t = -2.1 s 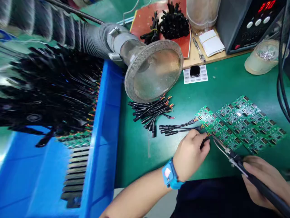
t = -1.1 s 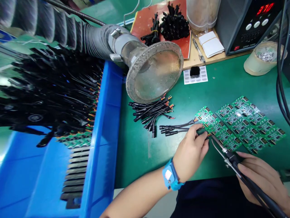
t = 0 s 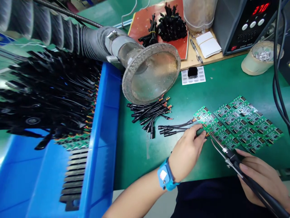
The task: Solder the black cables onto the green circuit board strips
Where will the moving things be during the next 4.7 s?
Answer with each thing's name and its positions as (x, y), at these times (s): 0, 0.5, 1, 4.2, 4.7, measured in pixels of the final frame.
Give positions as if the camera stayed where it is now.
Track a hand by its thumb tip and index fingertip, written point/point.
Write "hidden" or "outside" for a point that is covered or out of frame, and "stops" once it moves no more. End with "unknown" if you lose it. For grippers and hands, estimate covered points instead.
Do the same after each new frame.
black splitter cable: hidden hidden hidden (137, 108) (125, 112)
left hand: (205, 141)/(207, 134) (206, 141)/(207, 135) (206, 141)/(207, 135) (144, 111)/(142, 103) (128, 107)/(121, 104)

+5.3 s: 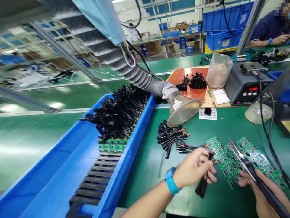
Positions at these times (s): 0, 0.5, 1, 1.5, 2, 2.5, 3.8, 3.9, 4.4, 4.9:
soldering iron: (254, 176) (243, 172) (243, 174) (241, 173) (270, 215) outside outside outside outside (259, 217)
black splitter cable: (204, 176) (218, 184) (216, 183) (215, 174) (212, 174) (212, 175) stops
left hand: (210, 159)/(206, 155) (228, 175)/(224, 172) (228, 177)/(221, 173) (223, 172)/(220, 172) (219, 176)/(219, 172) (219, 177)/(220, 175) stops
right hand: (252, 187)/(250, 171) (228, 168)/(230, 154) (227, 170)/(232, 160) (229, 170)/(230, 161) (263, 217)/(264, 205) outside/(256, 213) outside/(248, 213) outside/(247, 211) outside/(254, 206) outside/(250, 209)

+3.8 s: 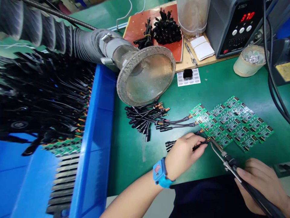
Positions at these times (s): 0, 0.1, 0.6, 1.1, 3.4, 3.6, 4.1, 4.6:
soldering iron: (242, 177) (243, 178) (245, 174) (243, 173) hidden (252, 146) (247, 149) (247, 171)
black splitter cable: (198, 146) (197, 146) (198, 146) (199, 146) (201, 143) (202, 144) (175, 147) (200, 136)
left hand: (206, 146)/(206, 143) (205, 146)/(206, 142) (205, 146)/(206, 143) (206, 147)/(208, 143) (209, 140)/(207, 138) (209, 140)/(210, 140) (208, 143)/(210, 136) (206, 148)/(208, 139)
right hand: (240, 176)/(233, 174) (239, 175)/(233, 173) (243, 177)/(240, 169) (240, 175)/(235, 171) unknown

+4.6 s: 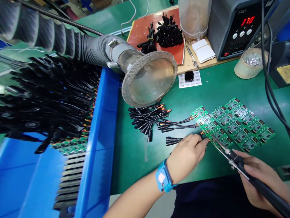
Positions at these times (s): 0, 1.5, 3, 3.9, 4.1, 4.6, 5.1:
soldering iron: (247, 172) (252, 174) hidden (236, 149) (234, 149) (242, 171) (241, 170)
black splitter cable: (201, 137) (206, 147) (197, 141) (197, 142) stops
left hand: (207, 149)/(208, 140) (207, 148)/(209, 143) (203, 139)/(206, 134) (203, 142)/(206, 135) (204, 142)/(208, 136) (205, 142)/(205, 133) (205, 141)/(206, 135)
right hand: (241, 174)/(240, 168) (249, 176)/(246, 175) unknown

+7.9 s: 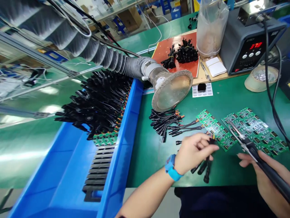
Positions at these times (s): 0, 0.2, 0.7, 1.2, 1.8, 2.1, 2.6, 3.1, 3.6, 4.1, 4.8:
soldering iron: (259, 160) (243, 152) (233, 152) (260, 173) (259, 184) (258, 187) (261, 188) (255, 187) (264, 187) (257, 184) (256, 184)
black splitter cable: (207, 160) (213, 162) (214, 145) (208, 158) (214, 153) stops
left hand: (214, 147)/(208, 143) (225, 155)/(218, 150) (219, 153)/(221, 153) (219, 149)/(216, 144) (218, 154)/(218, 152) (218, 154)/(218, 151) (217, 154)/(218, 153) (218, 154)/(217, 153) (217, 154)/(217, 152) (218, 152)/(219, 150) (218, 153)/(219, 147)
right hand: (246, 165)/(244, 152) (232, 151)/(234, 138) (223, 150)/(220, 140) (258, 178)/(258, 167) (262, 195)/(255, 184) (258, 193)/(254, 186) (261, 193)/(257, 187) (255, 193)/(248, 183) (261, 191)/(254, 182) (254, 190)/(249, 180) (255, 190)/(249, 182)

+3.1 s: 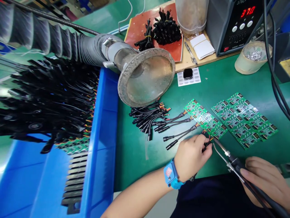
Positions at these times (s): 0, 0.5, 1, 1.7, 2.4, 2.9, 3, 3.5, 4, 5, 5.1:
soldering iron: (245, 176) (254, 174) (247, 171) (246, 171) hidden hidden hidden (260, 169) (254, 173) (252, 175) (257, 174)
black splitter cable: (205, 147) (204, 146) (204, 146) (204, 145) (203, 145) (206, 141) (206, 141) (205, 143) (211, 140) (179, 156) (179, 156)
left hand: (209, 146)/(208, 145) (208, 146)/(208, 144) (208, 145)/(210, 141) (209, 145)/(210, 139) (208, 144)/(209, 139) (208, 144)/(211, 140) (208, 144)/(211, 140) (210, 143)/(210, 141) (212, 144)/(212, 141) (212, 141)/(211, 143) (212, 142)/(211, 143)
right hand: (245, 180)/(239, 175) (251, 177)/(245, 172) (244, 176)/(240, 170) (245, 176)/(239, 171) unknown

